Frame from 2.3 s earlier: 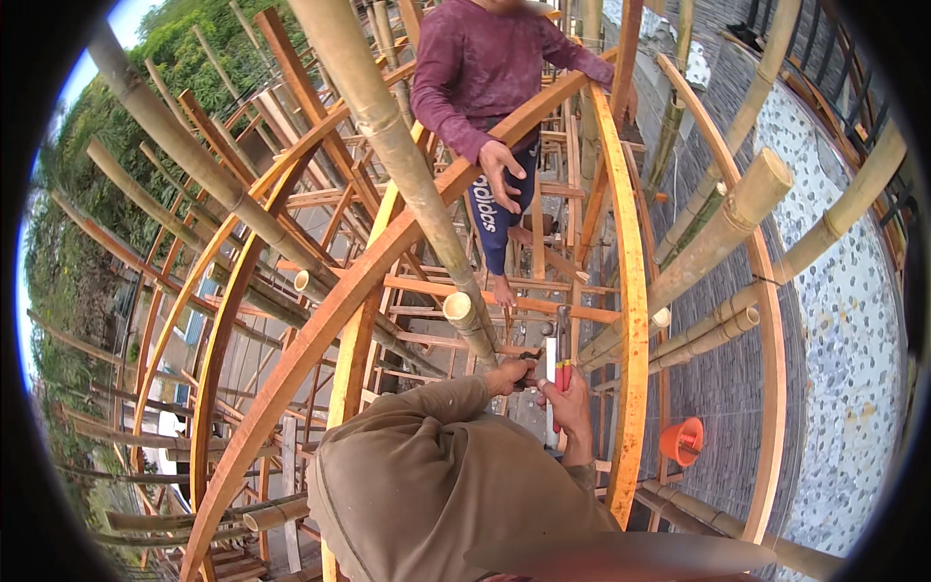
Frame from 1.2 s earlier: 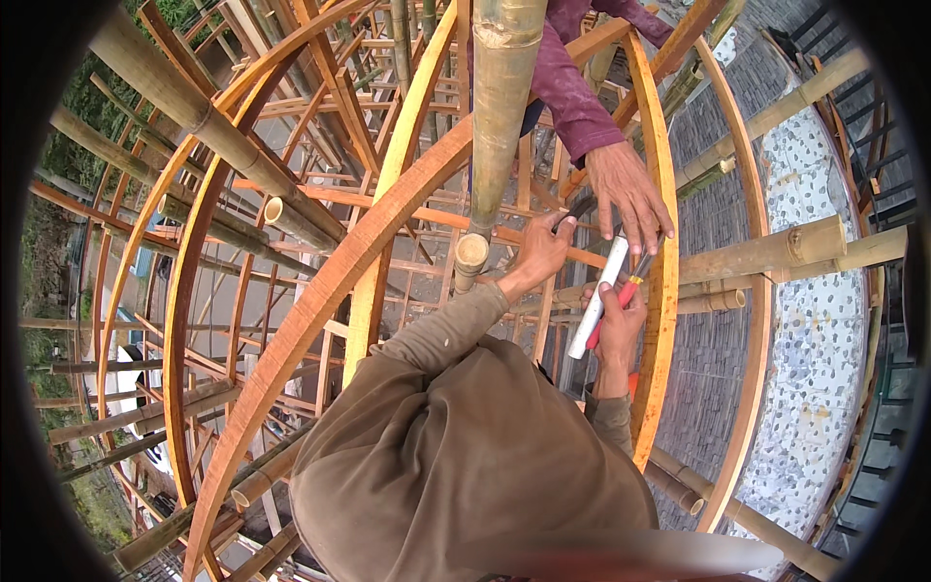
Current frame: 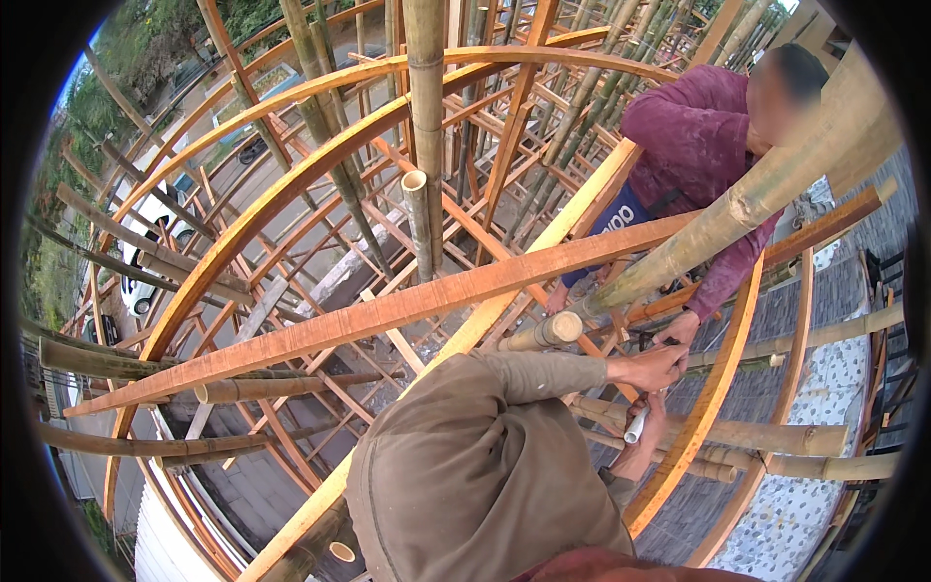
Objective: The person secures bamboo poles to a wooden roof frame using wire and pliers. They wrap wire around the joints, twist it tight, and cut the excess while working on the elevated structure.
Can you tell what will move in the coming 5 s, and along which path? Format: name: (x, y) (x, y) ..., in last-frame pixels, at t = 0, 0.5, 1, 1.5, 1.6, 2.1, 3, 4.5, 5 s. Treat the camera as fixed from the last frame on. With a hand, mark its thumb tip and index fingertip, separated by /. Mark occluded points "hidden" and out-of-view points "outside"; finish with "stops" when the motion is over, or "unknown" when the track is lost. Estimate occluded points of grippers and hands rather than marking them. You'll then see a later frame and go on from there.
white-handled hammer: (637, 423) (617, 431) hidden hidden hidden hidden hidden (528, 485) (436, 571)
dark flat metal tool: (722, 313) (770, 277) hidden hidden hidden hidden hidden hidden hidden
left hand: (677, 371)/(681, 364) (711, 352)/(732, 320) (713, 464)/(718, 450) (671, 517)/(688, 500) (641, 550)/(669, 537) outside (679, 569)/(698, 571) (674, 567)/outside (609, 534)/(637, 541)
right hand: (656, 390)/(653, 385) (628, 401)/(629, 393) (589, 410)/(589, 400) (568, 402)/(565, 395) (568, 403)/(564, 396) (545, 443)/(543, 438) (529, 456)/(525, 454) (512, 489)/(517, 493) (451, 563)/(444, 557)

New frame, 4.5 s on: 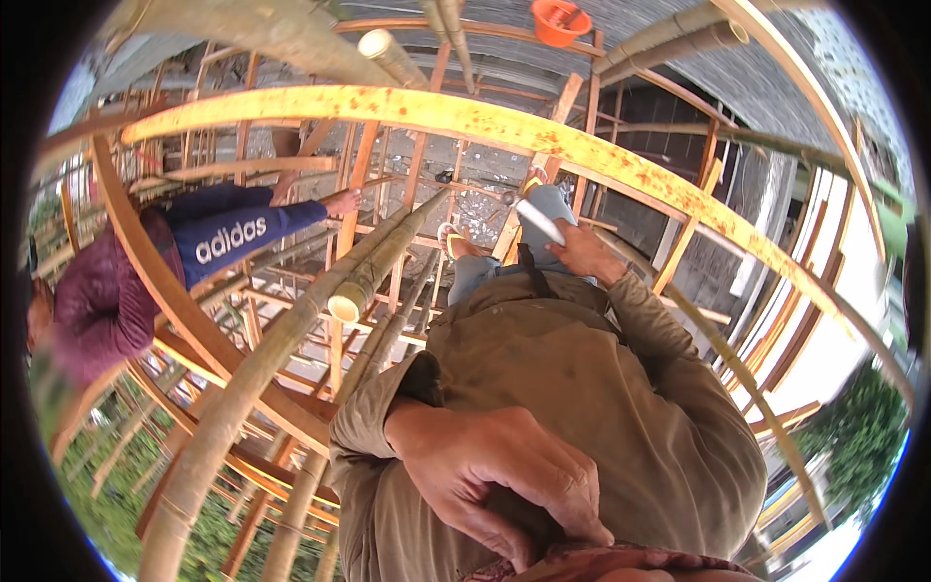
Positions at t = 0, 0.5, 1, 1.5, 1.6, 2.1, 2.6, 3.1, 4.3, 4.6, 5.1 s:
white-handled hammer: (540, 221) (678, 284) (721, 382) (684, 349) (685, 350) (689, 360) (689, 361) (688, 363) (665, 360) (663, 360) (658, 365)
left hand: (527, 568)/(588, 542) (569, 217)/(577, 147) (544, 154)/(520, 113) (544, 152)/(520, 115) (542, 151)/(518, 114) (543, 149)/(521, 111) (539, 149)/(518, 109) (535, 150)/(513, 112) (488, 119)/(486, 64) (525, 103)/(522, 53) (529, 130)/(511, 87)
right hand: (550, 246)/(555, 228) (665, 270)/(658, 276) (720, 369)/(704, 375) (675, 347)/(679, 354) (675, 348)/(678, 352) (680, 353)/(680, 354) (682, 354)/(681, 354) (678, 355)/(676, 356) (661, 354)/(661, 358) (660, 354)/(659, 358) (650, 358)/(652, 363)

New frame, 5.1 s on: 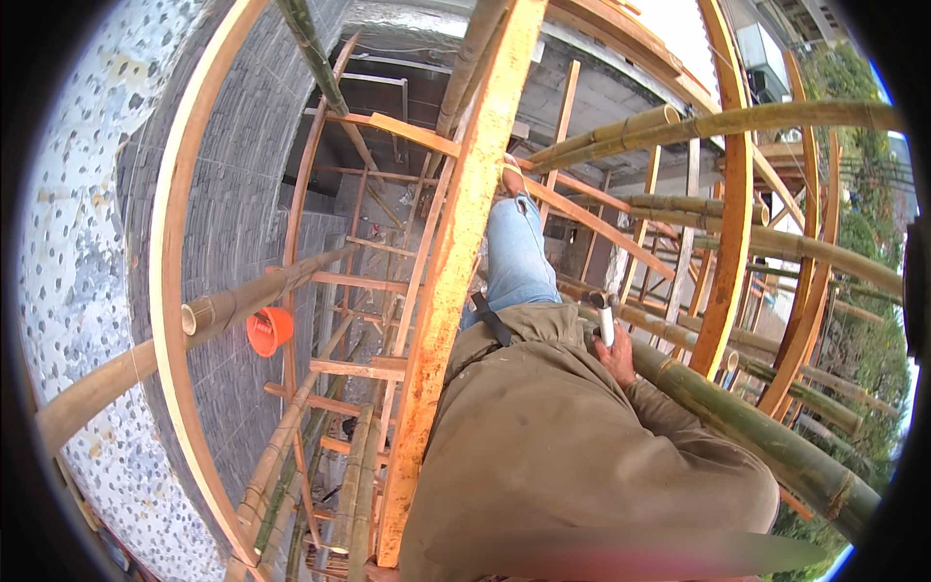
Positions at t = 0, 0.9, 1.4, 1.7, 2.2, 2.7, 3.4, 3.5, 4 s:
white-handled hammer: (607, 323) outside (579, 16) (608, 72) (706, 72) (688, 99) hidden hidden hidden
left hand: (377, 530)/(355, 537) (342, 501)/(331, 502) (381, 443)/(381, 444) (372, 434)/(373, 439) (375, 446)/(377, 449) (377, 446)/(380, 444) (380, 443)/(378, 446) (380, 445)/(380, 448) (364, 430)/(364, 435)
right hand: (594, 341)/(603, 330) (568, 3)/outside (579, 27)/(586, 14) (597, 72)/(605, 65) (689, 63)/(703, 67) (701, 73)/(695, 78) (683, 116)/(684, 116) (679, 117)/(680, 116) (668, 113)/(669, 112)

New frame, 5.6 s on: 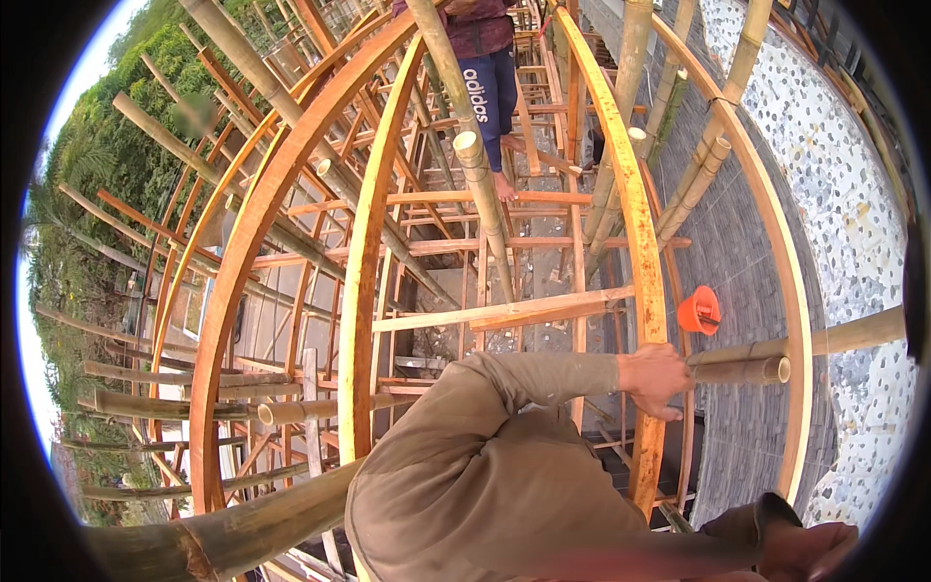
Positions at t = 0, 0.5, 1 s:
left hand: (670, 416)/(671, 388) (508, 222)/(510, 208) (272, 275)/(280, 262)

